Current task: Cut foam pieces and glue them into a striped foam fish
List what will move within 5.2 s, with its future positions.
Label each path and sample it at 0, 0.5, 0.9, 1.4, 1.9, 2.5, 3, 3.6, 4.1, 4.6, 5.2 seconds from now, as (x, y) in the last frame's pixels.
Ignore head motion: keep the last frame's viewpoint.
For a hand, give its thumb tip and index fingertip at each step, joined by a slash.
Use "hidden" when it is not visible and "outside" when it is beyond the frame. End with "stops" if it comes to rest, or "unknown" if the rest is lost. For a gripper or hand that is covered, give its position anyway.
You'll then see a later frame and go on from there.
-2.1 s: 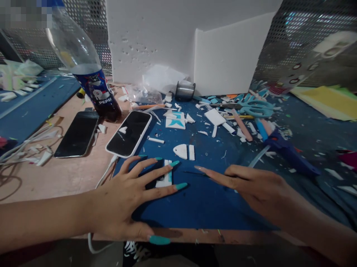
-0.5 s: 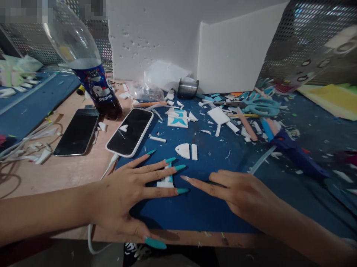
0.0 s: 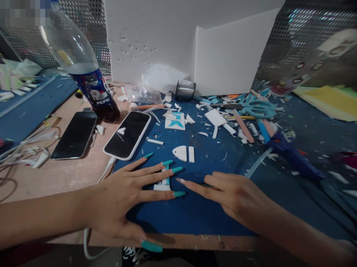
white foam strip piece: (163, 180) (163, 180) (175, 176) (222, 124) (234, 121) (235, 121) (230, 123) (237, 117) (238, 116) (238, 115) (214, 144)
left hand: (149, 246)/(179, 194) (149, 233)/(176, 196) (160, 192)/(186, 190) (226, 117)/(221, 113) (243, 118)/(235, 111) (237, 107)/(228, 116) (237, 106)/(229, 118) (240, 114)/(223, 121) (255, 109)/(235, 116) (245, 109)/(227, 127) (210, 143)/(203, 148)
right hand: (216, 184)/(183, 180) (234, 174)/(196, 175) (222, 129)/(211, 121) (243, 131)/(231, 144) (251, 116)/(239, 135) (262, 115)/(246, 134) (251, 116)/(243, 132) (245, 124)/(243, 134) (266, 106)/(253, 124) (250, 120)/(246, 129) (231, 141)/(230, 148)

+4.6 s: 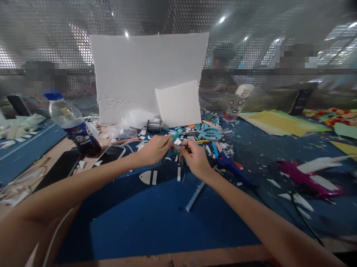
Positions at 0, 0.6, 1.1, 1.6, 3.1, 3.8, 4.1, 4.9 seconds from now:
white foam strip piece: (177, 142) (163, 164) (149, 148) (145, 154) (137, 165) stops
left hand: (174, 138)/(169, 151) (157, 164)/(156, 169) (147, 150)/(143, 159) (144, 156)/(147, 164) (139, 188)/(141, 168) stops
right hand: (177, 145)/(182, 151) (166, 160)/(173, 167) (177, 157)/(184, 165) (177, 171)/(181, 175) (157, 187)/(149, 159) (156, 186)/(149, 157) (159, 184)/(151, 156) (158, 185)/(150, 160)

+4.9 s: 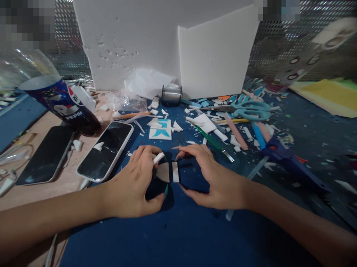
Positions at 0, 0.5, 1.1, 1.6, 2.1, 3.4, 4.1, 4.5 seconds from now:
white foam strip piece: (158, 157) (158, 157) (162, 156) (162, 154) (159, 151) (159, 151) (156, 163) (190, 172)
left hand: (162, 188)/(163, 163) (162, 187)/(161, 167) (168, 189)/(167, 163) (167, 186)/(170, 160) (167, 183)/(166, 158) (166, 184)/(166, 159) (200, 228)/(175, 178) (207, 206)/(176, 171)
right hand: (187, 185)/(176, 149) (186, 185)/(175, 150) (190, 181)/(178, 146) (191, 175)/(184, 155) (191, 173)/(191, 166) (196, 178)/(192, 166) (210, 201)/(201, 188) (208, 187)/(210, 179)

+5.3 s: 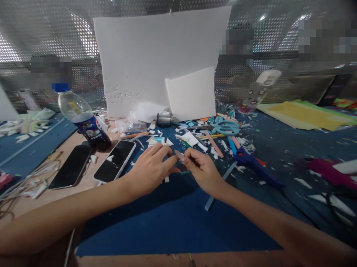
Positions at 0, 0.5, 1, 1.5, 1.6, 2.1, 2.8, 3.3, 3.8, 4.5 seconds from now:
white foam strip piece: (176, 175) (180, 180) (182, 186) (185, 176) (186, 173) (191, 160) (180, 152) (217, 154) (168, 146) (152, 153)
blue hot glue gun: (254, 166) (254, 166) (254, 166) (254, 166) (254, 166) (254, 166) (254, 166) (250, 163) (236, 149) (188, 156)
left hand: (180, 165)/(174, 163) (175, 163)/(177, 156) (192, 198)/(175, 177) (185, 181)/(179, 187) (185, 173)/(179, 179) (194, 164)/(182, 148) (186, 160)/(180, 138) (219, 164)/(224, 148) (175, 154)/(167, 133) (156, 159)/(150, 141)
right hand: (179, 157)/(188, 168) (183, 151)/(190, 164) (185, 144)/(190, 153) (189, 144)/(193, 156) (193, 142)/(192, 152) (191, 145)/(193, 157) (199, 145)/(199, 148) (253, 172)/(261, 164) (228, 158)/(232, 154) (179, 163)/(192, 183)

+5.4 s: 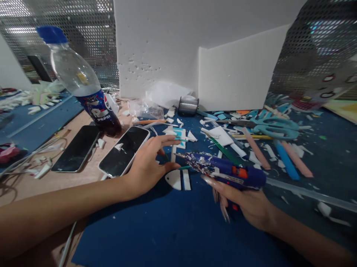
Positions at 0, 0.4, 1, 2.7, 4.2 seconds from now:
white foam strip piece: (173, 154) (174, 154) (173, 153) (185, 168) (205, 178)
blue hot glue gun: (226, 171) (226, 171) (227, 171) (314, 192) (308, 190)
left hand: (178, 160)/(177, 141) (180, 160)/(176, 140) (179, 160)/(176, 141) (188, 175)/(183, 142) (199, 247)/(197, 217)
right hand: (210, 182)/(227, 209) (210, 181)/(226, 210) (210, 182)/(216, 200) (299, 217)/(342, 194) (199, 162)/(215, 172)

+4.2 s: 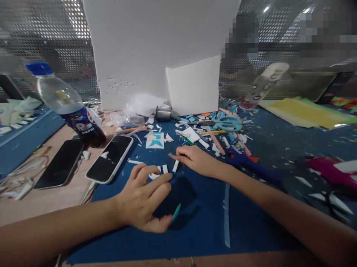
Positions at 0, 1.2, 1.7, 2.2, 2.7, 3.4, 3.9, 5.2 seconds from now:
white foam strip piece: (176, 165) (171, 159) (171, 161) (171, 162) stops
left hand: (171, 211)/(170, 192) (172, 202)/(170, 182) (165, 187)/(156, 169) (164, 180)/(157, 166) (163, 178)/(156, 167) (165, 170)/(155, 161) (161, 169)/(158, 160) (162, 170)/(158, 160)
right hand: (172, 155)/(184, 161) (179, 157)/(176, 146) (178, 173)/(173, 155) (178, 171)/(173, 154) (179, 172)/(174, 155) (183, 148)/(180, 155) (174, 163)/(181, 168) (176, 159)/(180, 160)

